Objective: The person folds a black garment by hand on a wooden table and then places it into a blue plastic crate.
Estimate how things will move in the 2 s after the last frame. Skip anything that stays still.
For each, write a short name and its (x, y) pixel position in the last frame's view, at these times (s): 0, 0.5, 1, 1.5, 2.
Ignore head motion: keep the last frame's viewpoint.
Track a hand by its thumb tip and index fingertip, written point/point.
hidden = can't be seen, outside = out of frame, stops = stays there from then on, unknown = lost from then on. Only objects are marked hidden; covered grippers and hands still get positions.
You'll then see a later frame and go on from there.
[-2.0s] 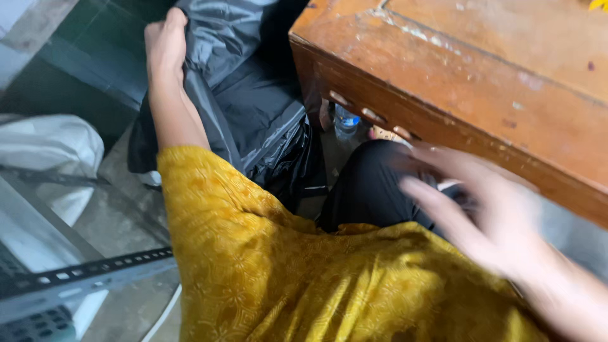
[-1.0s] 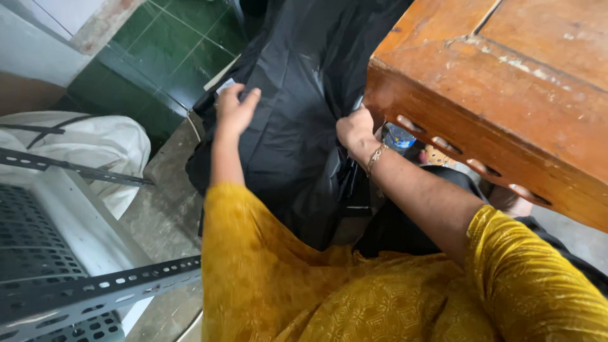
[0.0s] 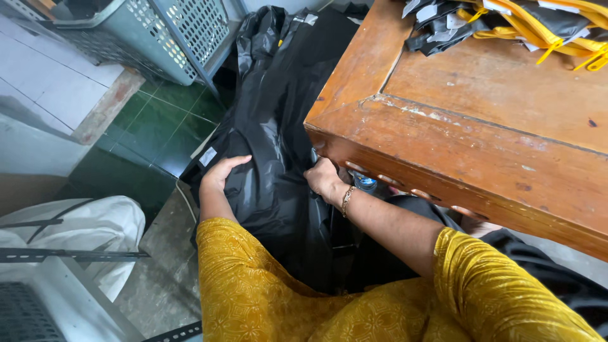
black garment: (271, 157) (272, 158) (206, 142) (311, 112) (410, 135)
left hand: (255, 161)/(249, 162) (250, 166)/(243, 155) (173, 172)/(154, 165) (239, 126)/(227, 103) (308, 144)/(310, 108)
right hand: (305, 176)/(307, 172) (310, 173)/(310, 171) (275, 187)/(269, 178) (353, 193)/(351, 186) (476, 212)/(454, 194)

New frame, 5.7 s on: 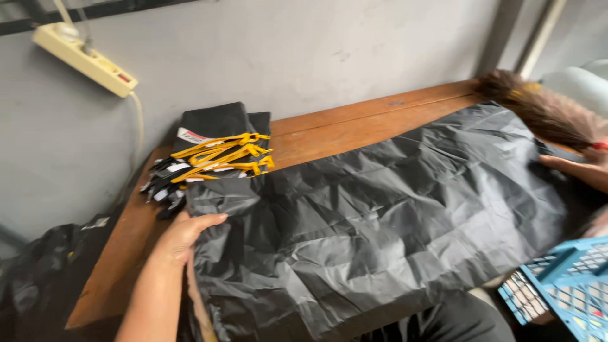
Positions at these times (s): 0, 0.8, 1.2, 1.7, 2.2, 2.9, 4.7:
black garment: (380, 223) (377, 196) (391, 192) (362, 197) (364, 196) (378, 195) (404, 212)
feather duster with red handle: (556, 114) (563, 109) (550, 113) (545, 94) (578, 143) (570, 76) hidden
left hand: (226, 219)/(222, 197) (260, 153)/(237, 144) (291, 191)/(282, 153) (324, 243)/(315, 206) (326, 235)/(314, 202) (307, 182)/(294, 179) (372, 275)/(366, 223)
right hand: (541, 159)/(547, 138) (583, 113)/(601, 135) (569, 145)/(578, 146) (559, 140)/(548, 146) outside (589, 120)/outside unknown

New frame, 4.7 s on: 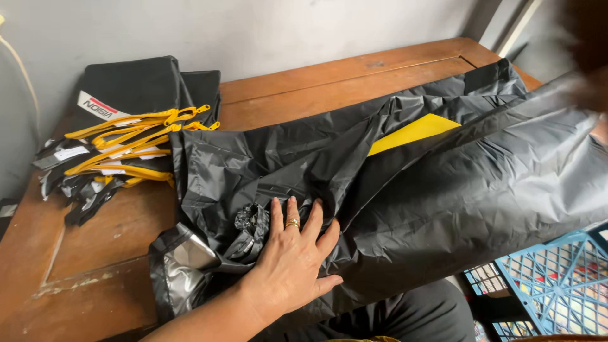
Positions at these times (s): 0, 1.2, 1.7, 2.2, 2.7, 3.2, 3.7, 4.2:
black garment: (380, 204) (371, 204) (395, 150) (365, 183) (347, 189) (344, 198) (342, 107) (328, 147)
feather duster with red handle: hidden outside (421, 196) (579, 56) (367, 46) (358, 86) (453, 92) (578, 99)
left hand: (341, 280)/(336, 221) (285, 159)/(269, 160) (271, 108)/(266, 118) (292, 126)/(284, 120) (291, 123)/(270, 99) (286, 136)/(257, 119) (246, 52)/(226, 50) (315, 194)/(315, 216)

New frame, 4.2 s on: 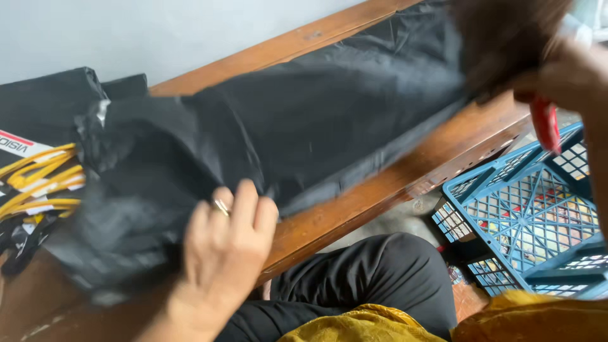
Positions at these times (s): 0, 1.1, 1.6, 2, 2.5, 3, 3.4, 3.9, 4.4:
black garment: (275, 138) (294, 194) (295, 188) (297, 182) (299, 172) (314, 197) (306, 160) (312, 151) (311, 160)
feather duster with red handle: (508, 43) (307, 128) (570, 60) (417, 97) (339, 107) (277, 163) (507, 36) (562, 18) (315, 17)
left hand: (248, 197)/(254, 219) (159, 296)/(152, 262) unknown
right hand: (510, 84)/(511, 78) (377, 176)/(378, 180) (601, 114)/(589, 102) (499, 136)/(469, 129) (403, 138)/(384, 127) (364, 183)/(320, 159) (539, 90)/(538, 79) (580, 55)/(605, 57) (374, 7)/(356, 4)

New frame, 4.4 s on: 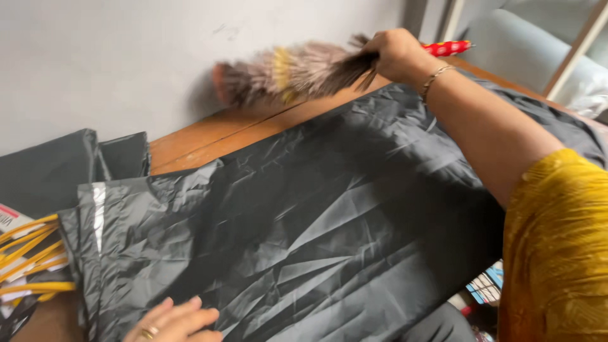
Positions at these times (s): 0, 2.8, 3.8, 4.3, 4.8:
black garment: (318, 223) (268, 247) (301, 235) (291, 223) (281, 255)
feather duster with red handle: (318, 69) (316, 99) stops
left hand: (200, 335)/(223, 333) (258, 235)/(241, 203) (123, 314)/(137, 295) (114, 285)/(96, 262) (140, 259)/(133, 247)
right hand: (378, 59)/(360, 56) (238, 223)/(208, 212) (320, 317)/(288, 309) outside/(230, 334) (99, 267)/(140, 235)

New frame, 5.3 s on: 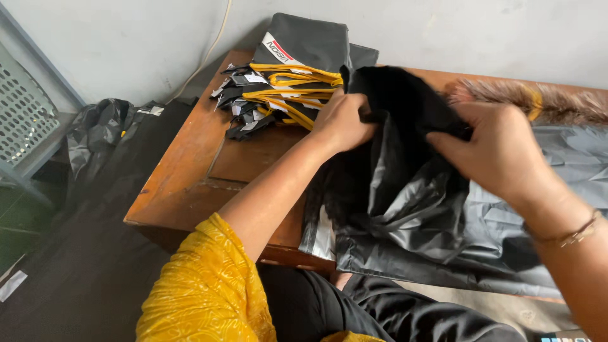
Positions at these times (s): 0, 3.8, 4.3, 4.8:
black garment: (456, 199) (505, 205) (547, 193) (519, 201)
left hand: (368, 125)/(368, 119) (427, 256)/(408, 230) (495, 262)/(498, 194) (495, 269)/(500, 200)
right hand: (431, 137)/(435, 128) outside (513, 229)/(523, 184) outside

